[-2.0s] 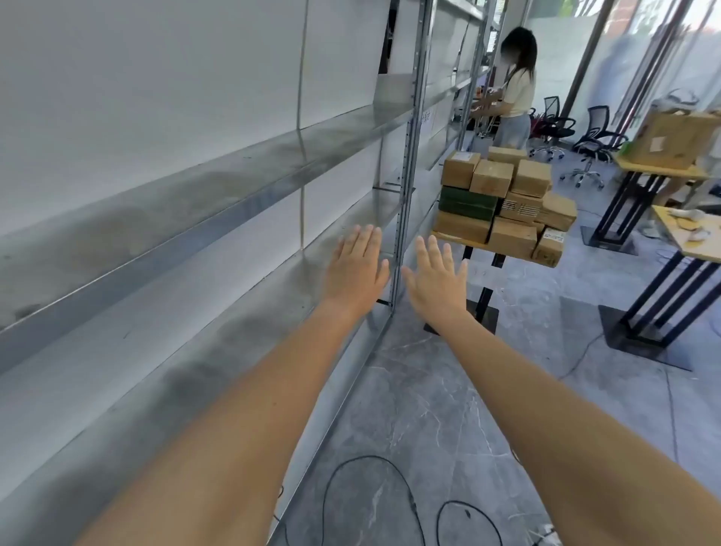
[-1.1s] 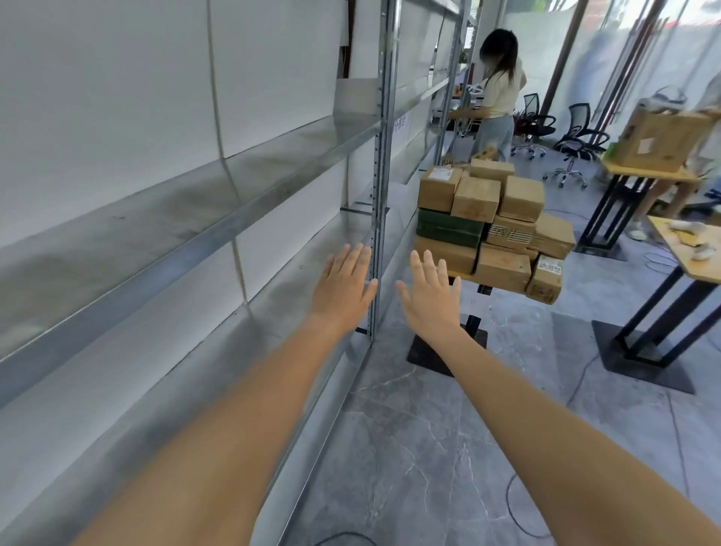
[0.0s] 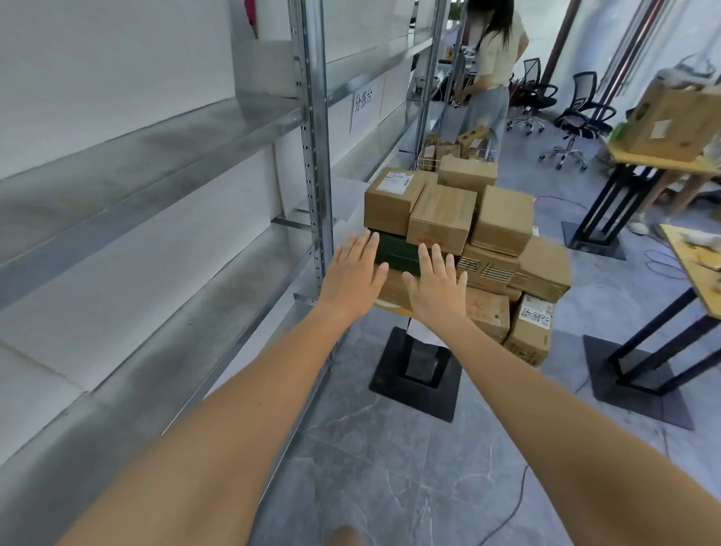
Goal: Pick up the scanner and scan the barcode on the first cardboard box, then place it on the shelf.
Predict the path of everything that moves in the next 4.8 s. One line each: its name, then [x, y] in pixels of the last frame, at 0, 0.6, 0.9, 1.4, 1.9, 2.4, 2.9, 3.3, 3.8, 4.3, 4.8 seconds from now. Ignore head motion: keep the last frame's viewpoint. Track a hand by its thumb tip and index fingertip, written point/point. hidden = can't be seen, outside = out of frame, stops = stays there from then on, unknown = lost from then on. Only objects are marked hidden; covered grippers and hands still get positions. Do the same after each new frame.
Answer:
small cardboard box with white label: [393, 199] [393, 199] [393, 199] [393, 199] [388, 192] [363, 167] [349, 174] [338, 197] [294, 263] [215, 392] [125, 507]
left hand: [383, 260]/[372, 230] [378, 191]/[368, 172] [381, 188]/[373, 172] [385, 175]/[376, 163] [378, 179]/[366, 172] [350, 164]/[336, 156] [338, 174]/[320, 162] [330, 198]/[303, 189] [283, 273]/[248, 270] [203, 416]/[151, 433] outside
right hand: [407, 271]/[424, 244] [404, 208]/[419, 192] [409, 195]/[425, 187] [402, 184]/[423, 178] [388, 182]/[403, 167] [366, 161]/[382, 137] [359, 166]/[366, 146] [350, 191]/[354, 163] [298, 249]/[293, 205] [220, 372]/[185, 320] [117, 506]/[69, 434]

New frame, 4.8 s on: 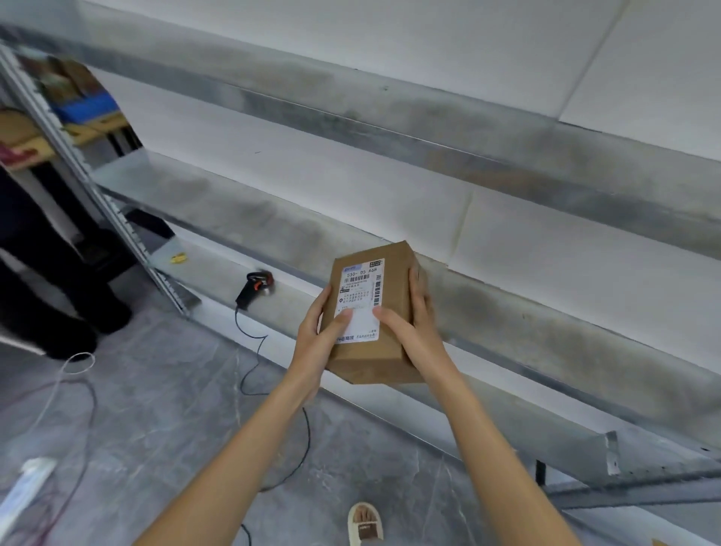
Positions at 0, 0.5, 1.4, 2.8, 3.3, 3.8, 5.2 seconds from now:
small cardboard box with white label: [374, 312] [331, 297] [227, 330] [199, 323] [215, 337] [229, 348] [215, 256]
black corded barcode scanner: [255, 287] [255, 287] [255, 287] [255, 287] [260, 283] [262, 292] [173, 238]
left hand: [350, 311]/[333, 287] [308, 297]/[289, 280] [199, 314]/[193, 302] [220, 285]/[222, 274] [252, 296]/[249, 272] [254, 295]/[257, 275] [163, 229]/[147, 196]
right hand: [373, 304]/[414, 262] [336, 286]/[356, 250] [216, 313]/[247, 292] [191, 315]/[230, 311] unknown

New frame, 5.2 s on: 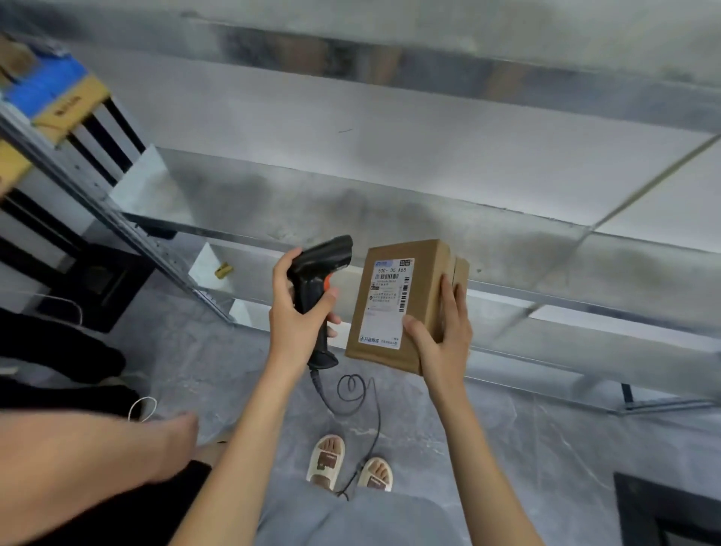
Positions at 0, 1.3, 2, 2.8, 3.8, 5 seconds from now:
small cardboard box with white label: [406, 304] [378, 253] [370, 248] [362, 246] [564, 295] [156, 247]
black corded barcode scanner: [315, 284] [281, 254] [270, 249] [268, 241] [485, 230] [22, 265]
left hand: [333, 286]/[304, 249] [296, 260]/[271, 204] [285, 257]/[260, 200] [281, 249]/[255, 198] [500, 246]/[500, 185] [44, 259]/outside
right hand: [409, 315]/[450, 271] [371, 265]/[415, 220] [359, 258]/[404, 216] [357, 252]/[404, 212] [584, 311]/[660, 296] [151, 237]/[185, 192]

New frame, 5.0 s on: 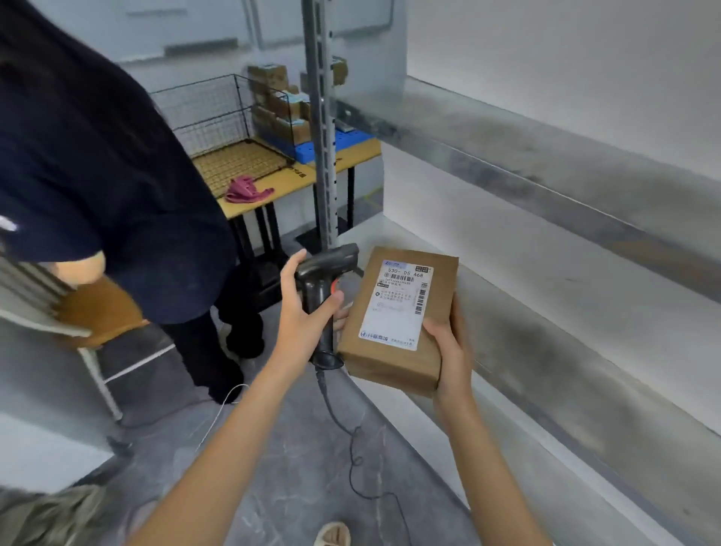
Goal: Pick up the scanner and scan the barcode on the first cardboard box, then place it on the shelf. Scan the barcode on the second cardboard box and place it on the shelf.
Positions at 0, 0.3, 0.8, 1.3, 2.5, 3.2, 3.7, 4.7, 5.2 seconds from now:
small cardboard box with white label: [401, 317] [314, 263] [305, 127] [358, 77] [391, 56] [391, 56] hidden hidden hidden
black corded barcode scanner: [321, 288] [220, 246] [203, 125] [269, 64] [290, 33] [423, 48] outside outside hidden
left hand: [340, 293]/[311, 251] [239, 249]/[194, 215] [225, 129]/[170, 88] [290, 74]/[244, 31] [310, 50]/[268, 0] [441, 79]/outside outside unknown
right hand: [421, 318]/[446, 288] [324, 260]/[352, 231] [311, 114]/[353, 92] [361, 24]/[395, 22] [385, 81]/[406, 24] [490, 104]/[547, 46] outside unknown

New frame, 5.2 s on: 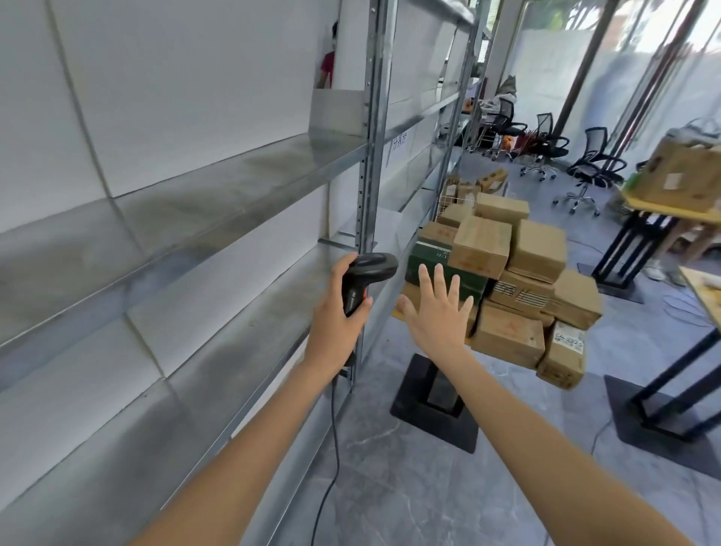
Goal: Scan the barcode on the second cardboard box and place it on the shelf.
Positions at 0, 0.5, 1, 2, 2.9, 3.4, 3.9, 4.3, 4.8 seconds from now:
black corded barcode scanner: [362, 281] [422, 243] [433, 213] [440, 221] [433, 231] [437, 213] [436, 206] [425, 211] [412, 218]
taped cardboard box with green print and handwritten label: [481, 247] [481, 247] [481, 247] [481, 247] [474, 235] [472, 228] [465, 228] [458, 231] [449, 217]
left hand: [368, 296]/[359, 251] [425, 257]/[423, 220] [437, 223]/[431, 194] [445, 230]/[437, 207] [441, 228]/[424, 222] [445, 211]/[429, 201] [444, 204]/[427, 191] [432, 210]/[414, 199] [421, 215]/[404, 204]
right hand: [402, 295]/[425, 265] [444, 265]/[464, 243] [453, 232]/[482, 218] [451, 229]/[485, 225] [457, 218]/[483, 222] [455, 206]/[479, 195] [447, 218]/[472, 206] [445, 220]/[458, 204] [463, 215]/[471, 190]

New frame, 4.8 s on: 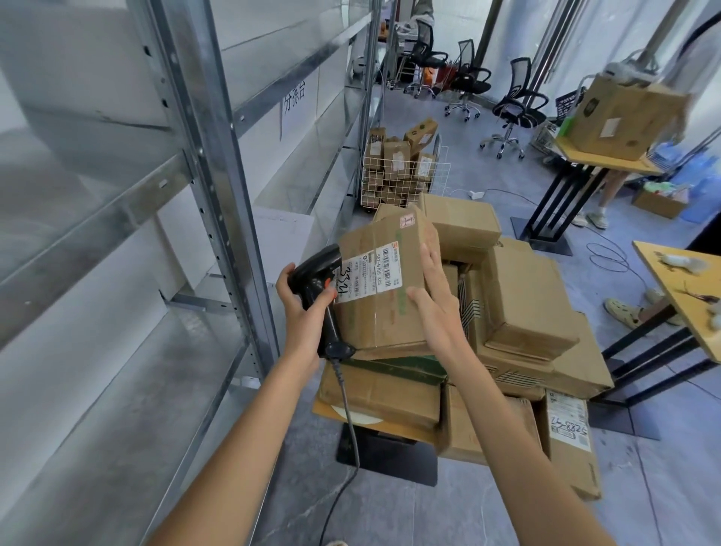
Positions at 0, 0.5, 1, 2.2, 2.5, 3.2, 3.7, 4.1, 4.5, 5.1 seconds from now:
black corded barcode scanner: [317, 290] [291, 265] [232, 302] outside outside outside outside outside hidden hidden
taped cardboard box with green print and handwritten label: [385, 284] [373, 289] [324, 300] outside outside outside outside outside outside hidden
left hand: [332, 284]/[297, 264] [311, 274]/[274, 235] [252, 314]/[215, 271] outside outside outside outside outside unknown
right hand: [411, 286]/[422, 239] [398, 300]/[408, 264] [351, 303]/[355, 267] [284, 507]/[233, 485] [260, 507]/[182, 492] [246, 513]/[174, 489] [245, 478]/[180, 471] [244, 491]/[189, 490] outside unknown

